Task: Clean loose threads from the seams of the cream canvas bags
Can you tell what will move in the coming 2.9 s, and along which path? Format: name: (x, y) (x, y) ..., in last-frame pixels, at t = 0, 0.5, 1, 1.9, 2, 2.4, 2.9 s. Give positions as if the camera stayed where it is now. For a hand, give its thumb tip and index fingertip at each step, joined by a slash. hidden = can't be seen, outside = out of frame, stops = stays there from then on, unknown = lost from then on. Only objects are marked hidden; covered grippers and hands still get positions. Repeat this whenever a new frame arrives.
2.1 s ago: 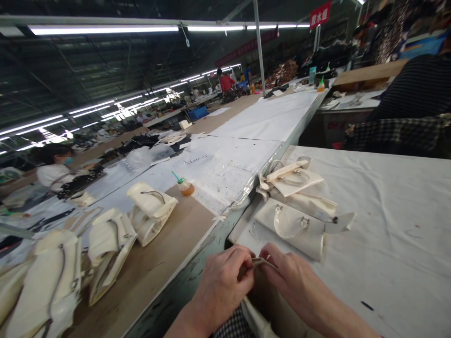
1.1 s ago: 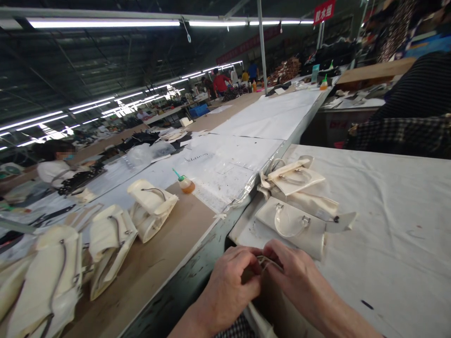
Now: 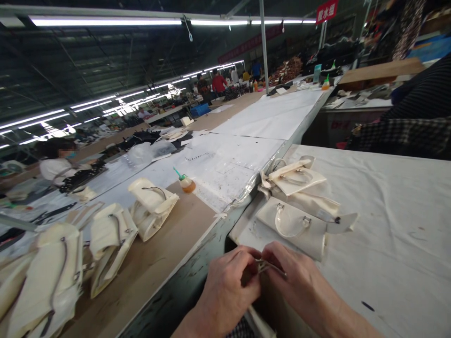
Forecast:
left hand: (250, 275)/(258, 277) (251, 274)/(259, 276) (248, 268)/(255, 273) (259, 268)/(243, 265) (258, 272)/(245, 256) (239, 270)/(246, 275) (242, 266)/(247, 278)
right hand: (271, 267)/(267, 269) (275, 262)/(266, 269) (267, 263)/(266, 275) (270, 268)/(274, 274) (267, 270)/(270, 269) (262, 265)/(255, 268) (261, 261)/(255, 272)

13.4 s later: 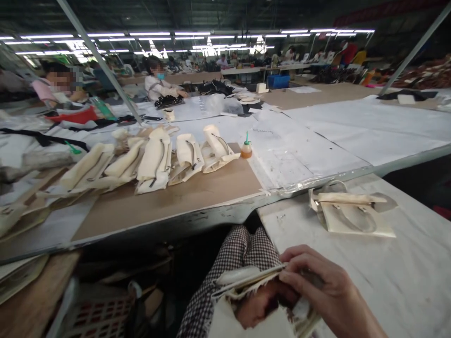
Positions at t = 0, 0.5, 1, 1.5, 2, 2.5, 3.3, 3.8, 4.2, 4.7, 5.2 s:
cream canvas bag with handles: (250, 305) (251, 308) (249, 306) (260, 301) (264, 296) (265, 304) (276, 314) (283, 312) (280, 315) (266, 311) (265, 311)
right hand: (285, 271)/(289, 283) (283, 275)/(286, 281) (286, 272)/(288, 285) (292, 273)/(292, 272) (295, 267)/(294, 276) (295, 270)/(297, 284) (292, 277)/(292, 291) (300, 285)/(291, 288) (297, 280)/(299, 294) (297, 279)/(297, 291) (297, 284)/(303, 299)

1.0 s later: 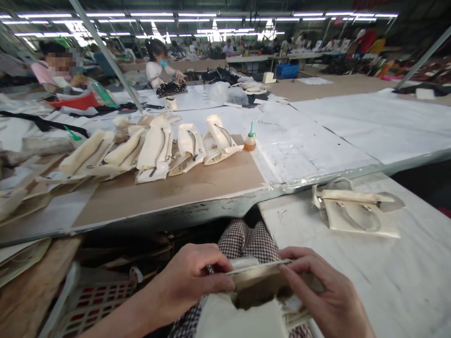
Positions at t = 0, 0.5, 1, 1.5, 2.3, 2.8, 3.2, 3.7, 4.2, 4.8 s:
cream canvas bag with handles: (250, 300) (261, 296) (266, 292) (267, 300) (278, 311) (286, 309) (282, 312) (267, 306) (267, 307) (271, 308)
left hand: (238, 287)/(235, 282) (222, 276)/(234, 270) (225, 284)/(234, 280) (229, 298)/(234, 298) (274, 280)/(259, 289) (286, 274)/(273, 283) (284, 272)/(271, 282) (274, 270)/(276, 272) (272, 269)/(276, 275) (284, 274)/(272, 279)
right hand: (290, 270)/(291, 282) (296, 270)/(295, 268) (300, 265)/(298, 273) (300, 267)/(301, 281) (297, 275)/(296, 288) (304, 283)/(295, 286) (302, 278)/(303, 293) (301, 277)/(302, 289) (301, 282)/(307, 298) (293, 267)/(305, 278)

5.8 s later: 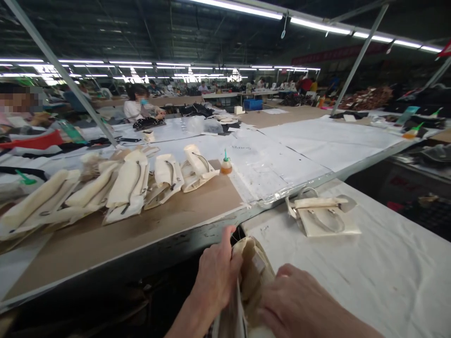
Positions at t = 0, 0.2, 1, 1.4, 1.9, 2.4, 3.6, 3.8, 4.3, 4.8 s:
cream canvas bag with handles: (250, 286) (248, 292) (247, 305) (251, 311) (254, 312) (251, 310) (248, 313) (247, 312) (248, 310) (247, 305)
left hand: (234, 248)/(235, 232) (227, 260)/(232, 241) (248, 262)/(251, 265) (251, 258)/(248, 270) (250, 261)/(250, 264) (249, 262)/(252, 263) (254, 258)/(256, 262) (251, 265)/(252, 267) (251, 269)/(252, 268) (252, 258)/(254, 261)
right hand: (268, 307)/(278, 330) (269, 306)/(264, 314) (275, 318)/(267, 287) (273, 309)/(266, 284) (273, 300)/(263, 286) (274, 294)/(264, 301) (266, 285)/(270, 301) (266, 281)/(266, 293) (272, 279)/(268, 280) (272, 274)/(270, 283)

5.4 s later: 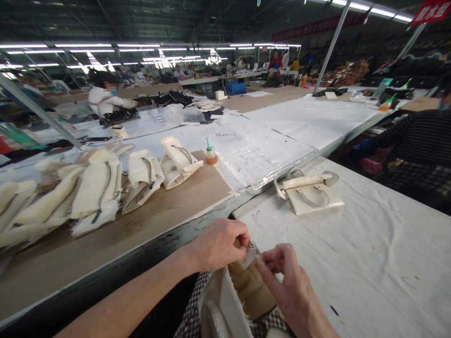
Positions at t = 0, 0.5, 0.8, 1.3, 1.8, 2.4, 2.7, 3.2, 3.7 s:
cream canvas bag with handles: (238, 299) (241, 292) (241, 284) (240, 284) (243, 290) (243, 289) (243, 286) (241, 289) (238, 299)
left hand: (240, 249)/(242, 251) (244, 246)/(244, 239) (238, 249)/(237, 243) (247, 257)/(245, 251) (242, 253)/(247, 258) (242, 256)/(247, 261) (237, 274)/(234, 253) (229, 261)/(228, 267) (227, 271)/(232, 276)
right hand: (261, 260)/(271, 264) (263, 269)/(249, 268) (261, 269)/(249, 271) (251, 260)/(238, 254) (250, 269)/(238, 247) (253, 263)/(237, 254) (253, 256)/(241, 253) (238, 250)/(230, 256) (242, 259)/(229, 267)

